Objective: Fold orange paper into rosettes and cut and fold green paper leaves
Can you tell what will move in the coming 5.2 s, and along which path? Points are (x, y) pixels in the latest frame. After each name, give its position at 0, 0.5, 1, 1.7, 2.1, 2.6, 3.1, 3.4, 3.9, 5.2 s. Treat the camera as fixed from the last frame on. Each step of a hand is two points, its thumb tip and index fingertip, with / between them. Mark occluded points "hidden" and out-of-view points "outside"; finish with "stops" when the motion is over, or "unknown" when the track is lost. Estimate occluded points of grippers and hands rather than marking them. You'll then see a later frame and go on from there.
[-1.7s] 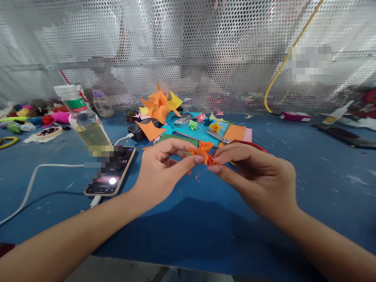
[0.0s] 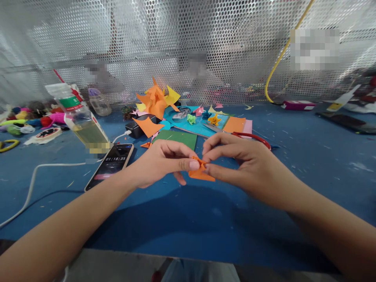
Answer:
folded orange paper rosette: (201, 170) (202, 161) (204, 162) (197, 157) (200, 167) (204, 170) (204, 173) (203, 169) (201, 165) (197, 164)
left hand: (200, 163)/(198, 164) (194, 153)/(192, 155) (198, 162)/(199, 163) (199, 155)/(202, 155) (199, 161)/(196, 143) (196, 171)/(199, 150) (195, 170)/(200, 164) (196, 162)/(199, 162) (198, 158)/(200, 160) (190, 162)/(188, 166)
right hand: (201, 167)/(205, 172) (203, 158)/(211, 165) (204, 159)/(211, 167) (201, 155)/(202, 150) (197, 157)/(199, 157) (196, 157)/(203, 164) (196, 162)/(201, 170) (199, 159)/(202, 167) (199, 158)/(201, 166) (200, 159)/(201, 164)

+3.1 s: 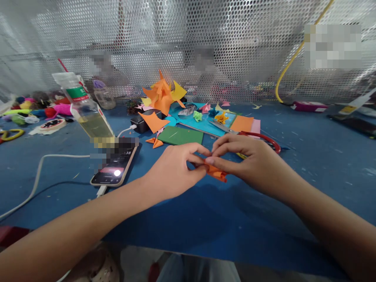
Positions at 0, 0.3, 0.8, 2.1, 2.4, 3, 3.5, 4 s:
folded orange paper rosette: (216, 171) (214, 166) (213, 163) (210, 161) (209, 156) (209, 152) (216, 154) (219, 147)
left hand: (206, 167)/(211, 161) (208, 159)/(210, 159) (211, 154)/(212, 157) (201, 159)/(200, 163) (212, 162)/(206, 156) (216, 163)/(206, 161) (216, 160)/(211, 156) (206, 153)/(212, 145)
right hand: (207, 159)/(212, 167) (211, 155)/(214, 164) (212, 154)/(213, 163) (213, 156)/(214, 161) (212, 157)/(211, 165) (218, 154)/(212, 158) (235, 151)/(229, 154) (226, 153)/(224, 127)

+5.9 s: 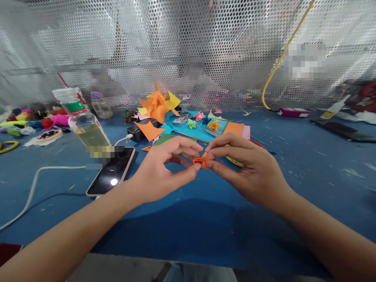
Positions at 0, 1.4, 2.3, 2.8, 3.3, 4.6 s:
folded orange paper rosette: (201, 161) (210, 150) (199, 165) (198, 165) (201, 169) (207, 168)
left hand: (198, 168)/(203, 153) (189, 160)/(203, 150) (196, 166)/(201, 152) (194, 166)/(193, 149) (196, 169)/(204, 160) (178, 168)/(176, 168)
right hand: (207, 159)/(206, 164) (218, 156)/(219, 144) (200, 163)/(196, 148) (199, 161)/(197, 153) (196, 164)/(196, 164) (201, 155)/(203, 163)

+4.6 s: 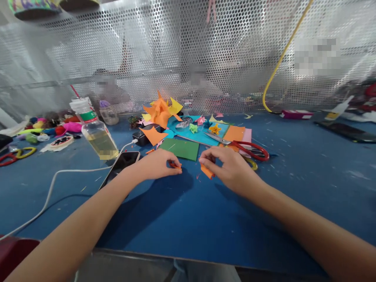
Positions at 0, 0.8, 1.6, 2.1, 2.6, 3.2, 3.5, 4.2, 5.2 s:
left hand: (181, 170)/(179, 170) (179, 178)/(176, 178) (205, 176)/(206, 153) (201, 170)/(196, 156) (199, 164)/(195, 168) (205, 169)/(202, 164) (205, 171)/(204, 167) (196, 169)/(198, 172) (201, 163)/(202, 166)
right hand: (201, 158)/(204, 165) (200, 159)/(202, 166) (201, 157)/(202, 162) (197, 159)/(197, 165) (197, 160)/(195, 162) (201, 159)/(196, 157) (201, 159)/(196, 158) (196, 165)/(199, 166) (201, 161)/(201, 162)

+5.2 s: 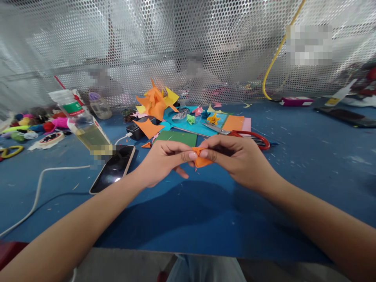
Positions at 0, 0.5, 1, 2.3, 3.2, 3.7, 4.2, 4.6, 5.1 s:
folded orange paper rosette: (200, 158) (201, 158) (198, 161) (199, 160) (203, 160) (203, 159) (203, 160) (202, 162) (206, 166)
left hand: (199, 155)/(200, 158) (199, 152)/(199, 156) (190, 157)/(190, 164) (191, 155)/(195, 163) (198, 160)/(199, 152) (196, 153)/(197, 149) (199, 157)/(191, 151) (198, 151)/(192, 147) (200, 158)/(202, 154)
right hand: (198, 153)/(198, 154) (197, 152)/(198, 152) (192, 158)/(191, 158) (194, 156)/(193, 153) (197, 153)/(194, 147) (199, 152)/(195, 145) (201, 152)/(195, 143) (201, 154)/(192, 152) (207, 151)/(197, 158)

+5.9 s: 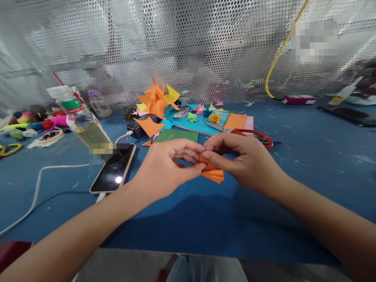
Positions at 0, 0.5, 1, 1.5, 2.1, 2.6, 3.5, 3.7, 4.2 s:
folded orange paper rosette: (211, 169) (207, 158) (208, 157) (204, 159) (205, 159) (204, 162) (195, 155) (197, 157) (199, 156)
left hand: (205, 167)/(208, 153) (203, 153)/(199, 145) (205, 154)/(205, 151) (200, 151)/(197, 153) (201, 157)/(203, 159) (202, 160)/(204, 154) (203, 157)/(198, 159) (197, 165)/(197, 165) (195, 159)/(196, 161)
right hand: (202, 154)/(207, 157) (202, 150)/(201, 151) (207, 150)/(201, 152) (203, 153)/(200, 152) (207, 152)/(206, 160) (205, 157)/(204, 163) (203, 155)/(193, 153) (201, 162)/(192, 163) (202, 159)/(190, 151)

